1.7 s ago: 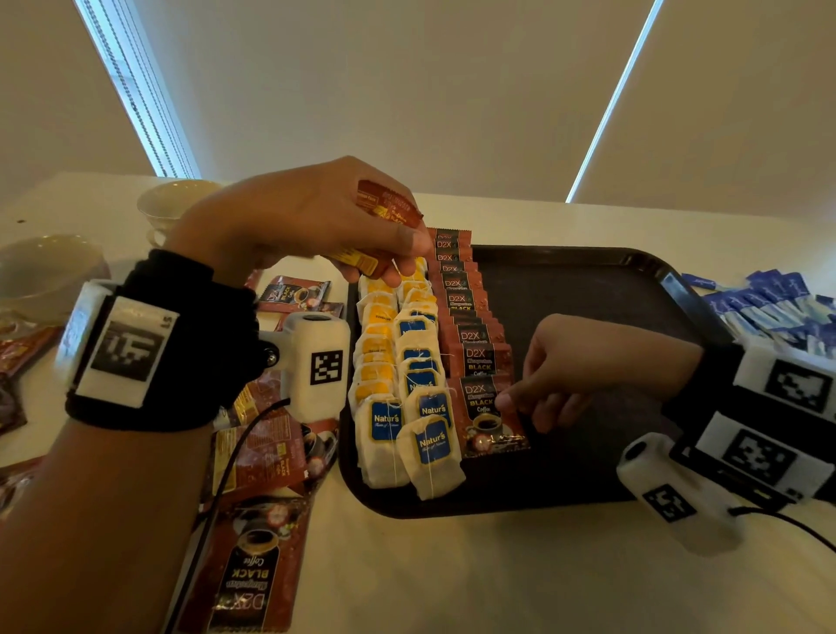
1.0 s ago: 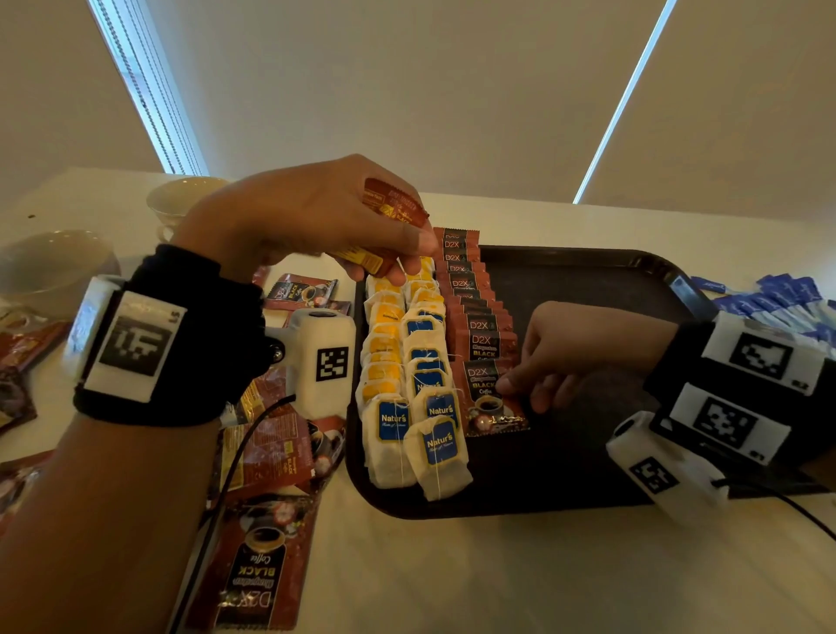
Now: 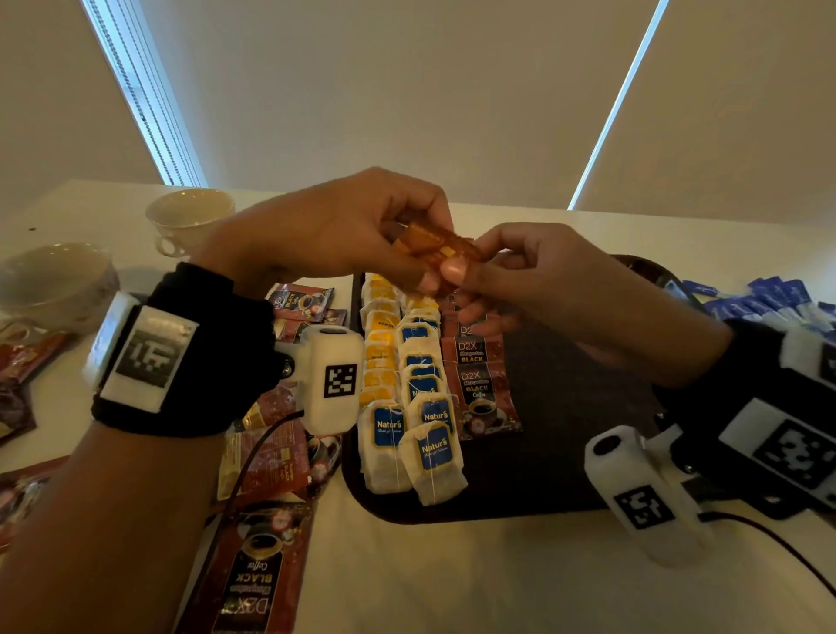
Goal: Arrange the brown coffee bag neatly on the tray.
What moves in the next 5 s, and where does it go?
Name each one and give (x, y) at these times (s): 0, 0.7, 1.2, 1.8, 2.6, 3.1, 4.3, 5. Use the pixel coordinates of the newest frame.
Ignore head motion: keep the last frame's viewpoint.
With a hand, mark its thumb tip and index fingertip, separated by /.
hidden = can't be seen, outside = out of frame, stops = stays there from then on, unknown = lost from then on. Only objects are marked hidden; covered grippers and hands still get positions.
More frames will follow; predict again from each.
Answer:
brown D2X coffee sachet: (438, 246) (460, 286) (523, 233) (499, 428) (492, 410) (485, 415) (476, 400) (476, 400)
small bunch of brown coffee sachets: (264, 510) (264, 510) (264, 510) (264, 510) (264, 510) (264, 510) (269, 486) (339, 361)
left hand: (440, 285)/(459, 254) (447, 250)/(470, 222) (475, 241)/(479, 232) (426, 238)/(442, 216) (416, 235)/(433, 217) (409, 235)/(427, 219) outside (32, 45)/(54, 54)
right hand: (451, 264)/(450, 265) (491, 292)/(489, 252) (498, 300)/(490, 277) (531, 441)/(512, 408) (512, 415)/(519, 428) (497, 405)/(503, 415) (242, 589)/(218, 408) (227, 405)/(229, 403)

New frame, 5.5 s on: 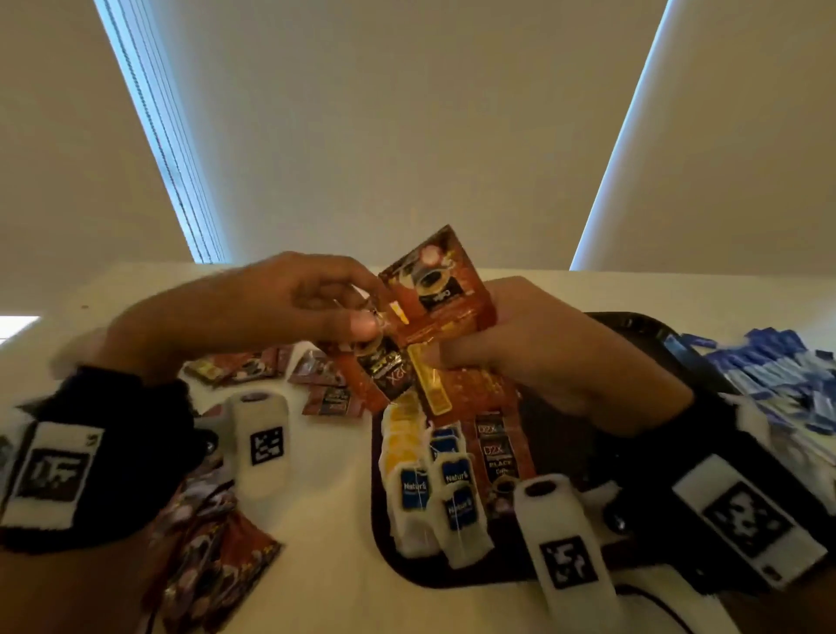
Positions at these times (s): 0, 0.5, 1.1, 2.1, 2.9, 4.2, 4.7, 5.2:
small bunch of brown coffee sachets: (425, 327) (493, 247) (462, 279) (430, 241) (370, 209) (473, 335) (427, 308) hidden
brown D2X coffee sachet: hidden hidden hidden (486, 269) (542, 483) (518, 495) stops
brown D2X coffee sachet: hidden hidden hidden hidden hidden (508, 341) (533, 306) hidden
left hand: (393, 326)/(399, 303) (385, 244)/(400, 226) (447, 251)/(473, 258) (466, 256)/(460, 261) (386, 190)/(386, 191) (500, 350)/(501, 325) (453, 325)/(463, 279) unknown
right hand: (421, 351)/(413, 341) (498, 237)/(477, 218) (443, 274)/(448, 257) (495, 253)/(487, 244) (562, 467)/(559, 471) (501, 389)/(502, 380) (568, 322)/(554, 329) unknown

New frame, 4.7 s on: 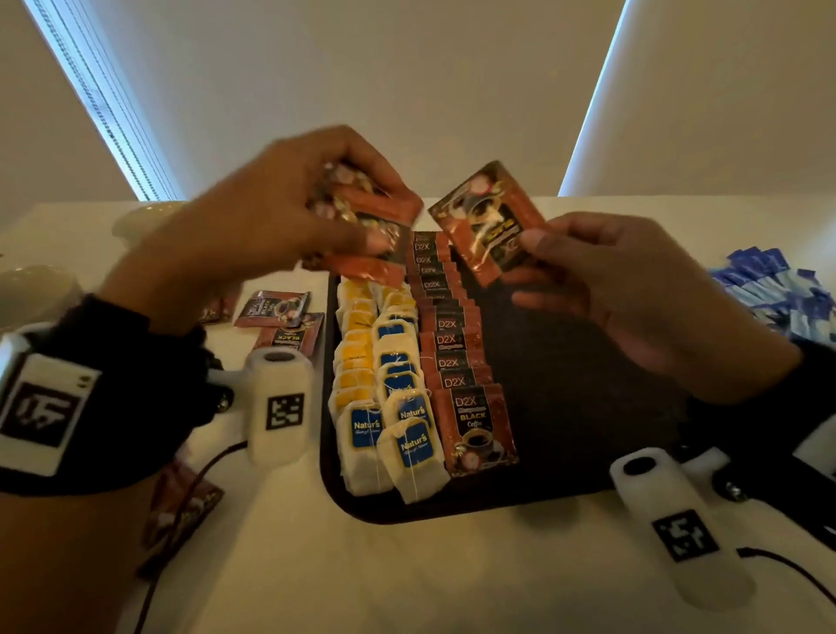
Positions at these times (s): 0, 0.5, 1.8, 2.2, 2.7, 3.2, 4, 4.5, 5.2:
small bunch of brown coffee sachets: (366, 229) hidden hidden (358, 197) (302, 150) (339, 199) (359, 219) (376, 213) (496, 276)
brown D2X coffee sachet: (489, 222) hidden (475, 435) stops
brown D2X coffee sachet: hidden hidden hidden (413, 217) (518, 236) (476, 254) (460, 240) stops

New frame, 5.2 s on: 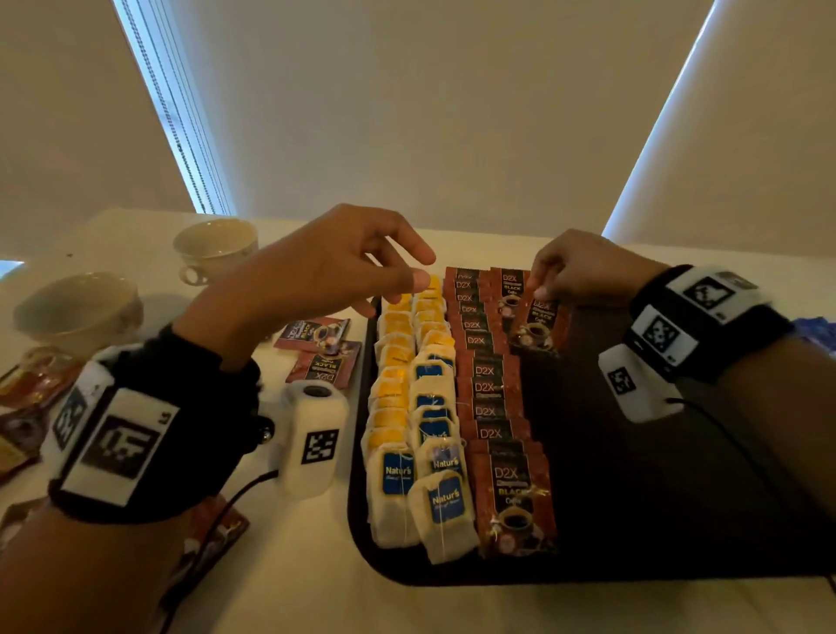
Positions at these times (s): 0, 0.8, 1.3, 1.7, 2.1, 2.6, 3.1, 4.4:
small bunch of brown coffee sachets: (539, 323) (523, 307) (521, 305) (516, 304) stops
large bunch of brown coffee sachets: (209, 536) (209, 536) (209, 536) (209, 536) (209, 536) (166, 506) (222, 505) outside
left hand: (429, 269)/(437, 254) (422, 267)/(426, 251) (420, 263)/(421, 250) (419, 262)/(420, 247) (370, 204)/(371, 202) (201, 557)/(121, 435) (278, 577)/(235, 393) outside
right hand: (535, 296)/(527, 290) (515, 326)/(512, 294) (504, 324)/(517, 297) (503, 317)/(513, 289) (449, 370)/(466, 339) unknown

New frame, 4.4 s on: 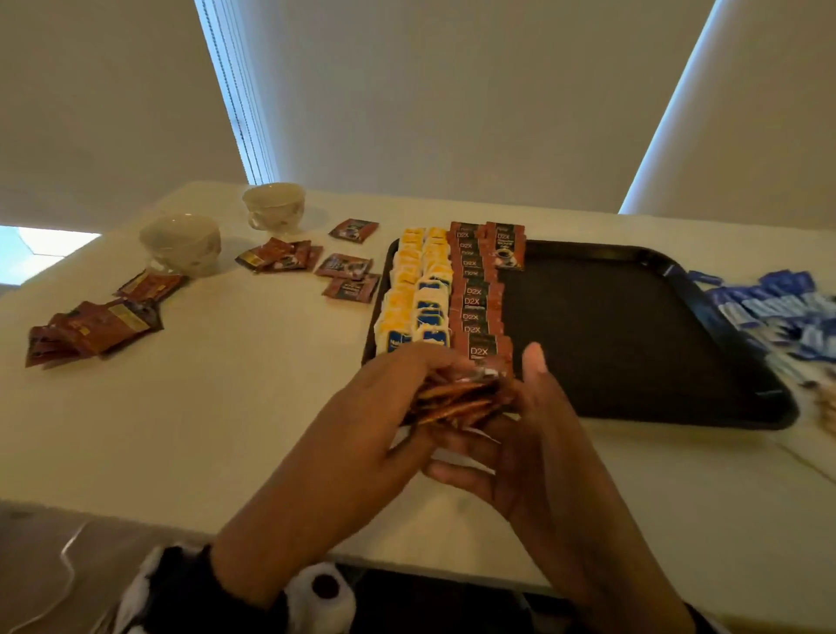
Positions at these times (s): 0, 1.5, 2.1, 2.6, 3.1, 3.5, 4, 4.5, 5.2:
large bunch of brown coffee sachets: (457, 396) (409, 419) (433, 323) outside (358, 64) (399, 83) (394, 82) (400, 89) (443, 132)
brown D2X coffee sachet: hidden (522, 440) (593, 356) (565, 209) (516, 254) (510, 259) (507, 260) (502, 253) (487, 215)
left hand: (442, 425)/(485, 372) (428, 452)/(407, 386) (416, 349)/(420, 282) (325, 8)/(328, 4) (369, 68)/(366, 56) (403, 94)/(396, 81) (398, 91)/(392, 78) (403, 96)/(397, 82) (446, 140)/(442, 126)
right hand: (522, 357)/(442, 358) (523, 449)/(532, 417) (572, 376)/(557, 351) (571, 213)/(564, 220) (539, 257)/(534, 257) (531, 259)/(527, 260) (529, 260)/(530, 257) (519, 255)/(525, 253) (499, 138)/(496, 177)

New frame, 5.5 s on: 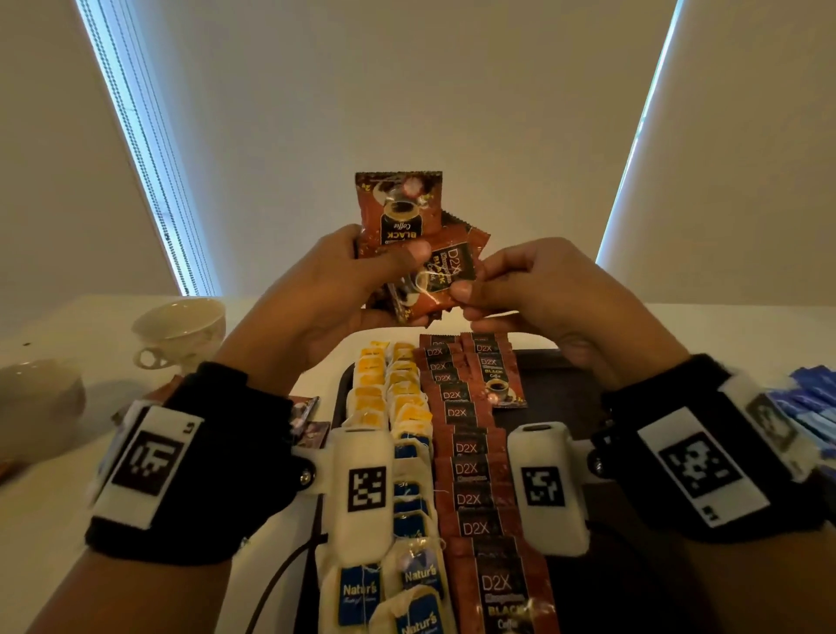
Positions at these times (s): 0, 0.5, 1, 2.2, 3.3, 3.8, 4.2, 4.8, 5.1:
large bunch of brown coffee sachets: (411, 242) (379, 235) (375, 219) (415, 263) (387, 255) (388, 259) (401, 265) (365, 248) (373, 251)
brown D2X coffee sachet: (438, 272) (478, 248) (533, 394) (497, 389) (497, 389) (497, 389) hidden hidden hidden
brown D2X coffee sachet: hidden hidden hidden (453, 267) (532, 416) (514, 409) (517, 424) stops
brown D2X coffee sachet: hidden hidden hidden hidden hidden hidden (438, 292) (529, 346) (537, 388)
left hand: (429, 247)/(423, 234) (384, 227)/(381, 210) (373, 210)/(370, 195) (419, 255)/(415, 235) (391, 248)/(388, 232) (391, 251)/(386, 234) (408, 261)/(408, 248) (372, 241)/(372, 225) (382, 246)/(379, 228)
right hand: (451, 289)/(461, 287) (522, 258)/(521, 245) (552, 370)/(546, 373) (463, 258)/(461, 274) (543, 384)/(532, 385) (529, 386)/(527, 381) (451, 273)/(453, 302) (563, 336)/(559, 338) (570, 373)/(568, 370)

